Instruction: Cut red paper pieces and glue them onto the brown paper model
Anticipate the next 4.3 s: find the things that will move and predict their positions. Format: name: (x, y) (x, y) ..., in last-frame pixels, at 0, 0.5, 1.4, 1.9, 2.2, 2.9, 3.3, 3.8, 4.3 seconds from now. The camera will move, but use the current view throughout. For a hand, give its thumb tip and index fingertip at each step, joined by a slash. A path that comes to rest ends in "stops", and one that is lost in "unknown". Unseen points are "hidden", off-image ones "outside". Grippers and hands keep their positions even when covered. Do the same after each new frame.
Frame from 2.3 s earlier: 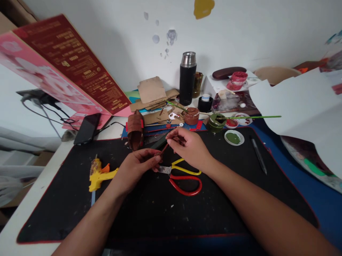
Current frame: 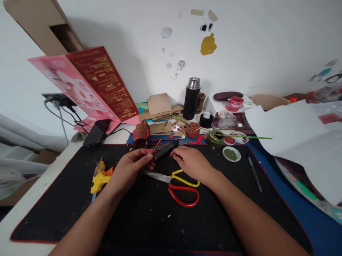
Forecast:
round red paper piece with thin stem: (154, 150) (156, 151) (158, 159) (157, 159) (157, 160) (155, 156) stops
left hand: (156, 154)/(155, 153) (158, 156)/(156, 154) (162, 167)/(160, 155) (162, 162)/(162, 157) (162, 161)/(162, 158) (154, 152)/(161, 154) (156, 155)/(158, 153) (161, 163)/(159, 150) (159, 160)/(158, 152)
right hand: (176, 157)/(170, 158) (165, 160)/(172, 161) (169, 148)/(172, 152) (168, 150)/(171, 154) (168, 150)/(171, 155) (170, 149)/(171, 151) stops

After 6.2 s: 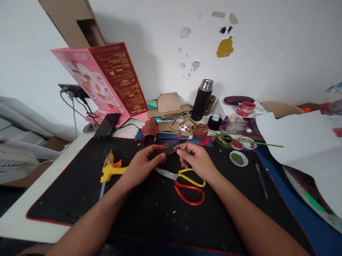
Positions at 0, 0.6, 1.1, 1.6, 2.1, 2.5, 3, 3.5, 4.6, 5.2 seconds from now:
round red paper piece with thin stem: (163, 158) (162, 156) (164, 148) (163, 148) (164, 148) (164, 148) (164, 149) (163, 147) (165, 154) (167, 154)
thin brown paper strip: (176, 147) (176, 149) (186, 143) (186, 143) (187, 144) hidden hidden hidden (175, 151) (178, 149)
left hand: (167, 154)/(167, 149) (167, 155)/(166, 149) (165, 150)/(162, 146) (164, 149)/(161, 145) (164, 149)/(161, 145) (163, 149)/(160, 145) (164, 149)/(161, 145) (164, 149)/(161, 146) (168, 155)/(166, 149) (168, 158)/(166, 148)
right hand: (176, 151)/(176, 152) (175, 151)/(175, 153) (183, 145)/(182, 148) (184, 147)/(191, 157) (186, 149)/(184, 153) (183, 149)/(180, 151) (178, 154)/(177, 154) (179, 151)/(178, 156) (176, 150)/(176, 151) (181, 145)/(181, 148)

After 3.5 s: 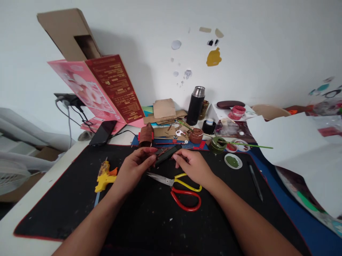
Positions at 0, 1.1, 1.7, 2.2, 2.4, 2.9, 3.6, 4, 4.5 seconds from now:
round red paper piece with thin stem: (158, 154) (159, 160) (161, 160) (161, 161) (161, 163) (167, 164) (175, 166) stops
thin brown paper strip: hidden (170, 157) (172, 155) (174, 154) (177, 153) (192, 140) hidden hidden hidden
left hand: (158, 155)/(157, 152) (163, 161)/(162, 155) (164, 164)/(161, 154) (165, 163)/(165, 157) (165, 164)/(164, 160) (175, 168)/(174, 165) (162, 139)/(161, 139) (170, 129)/(164, 127) unknown
right hand: (174, 157)/(173, 161) (171, 155)/(171, 157) (176, 150)/(176, 153) (176, 151)/(176, 153) (180, 147)/(177, 149) (188, 141)/(185, 146) (177, 149)/(178, 156) (170, 159)/(172, 163) (164, 167)/(168, 168)

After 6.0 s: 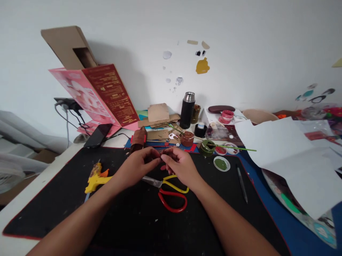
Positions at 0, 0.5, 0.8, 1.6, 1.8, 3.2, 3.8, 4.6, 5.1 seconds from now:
yellow hot glue gun: (95, 179) (95, 179) (95, 179) (95, 179) (95, 179) (81, 175) (110, 174) (124, 172) (142, 145)
thin brown paper strip: (161, 156) (160, 160) (156, 166) (150, 161) (118, 135) hidden (50, 148) (102, 147) (116, 135)
left hand: (162, 158)/(161, 160) (154, 150)/(155, 150) (157, 157)/(160, 154) (150, 155)/(148, 157) (118, 133)/(115, 134) unknown
right hand: (160, 156)/(161, 155) (160, 155)/(161, 158) (155, 163)/(158, 166) (153, 165)/(153, 167) (150, 170)/(148, 172) (80, 184)/(89, 178) (122, 173)/(123, 181) (132, 174)/(126, 193) (141, 146)/(137, 159)

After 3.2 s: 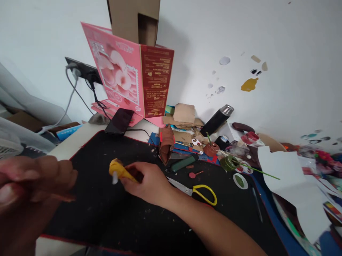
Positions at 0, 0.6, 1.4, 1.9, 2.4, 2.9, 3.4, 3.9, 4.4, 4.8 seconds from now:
yellow hot glue gun: (121, 171) (164, 178) (176, 175) (205, 156) (205, 165) (201, 166) stops
thin brown paper strip: hidden (123, 144) (148, 145) (166, 135) (169, 146) (170, 148) (169, 148) stops
right hand: (119, 182)/(121, 174) (179, 182)/(167, 186) (187, 185)/(171, 201) (200, 157)/(186, 167) (196, 161)/(187, 175) (189, 164)/(186, 177) stops

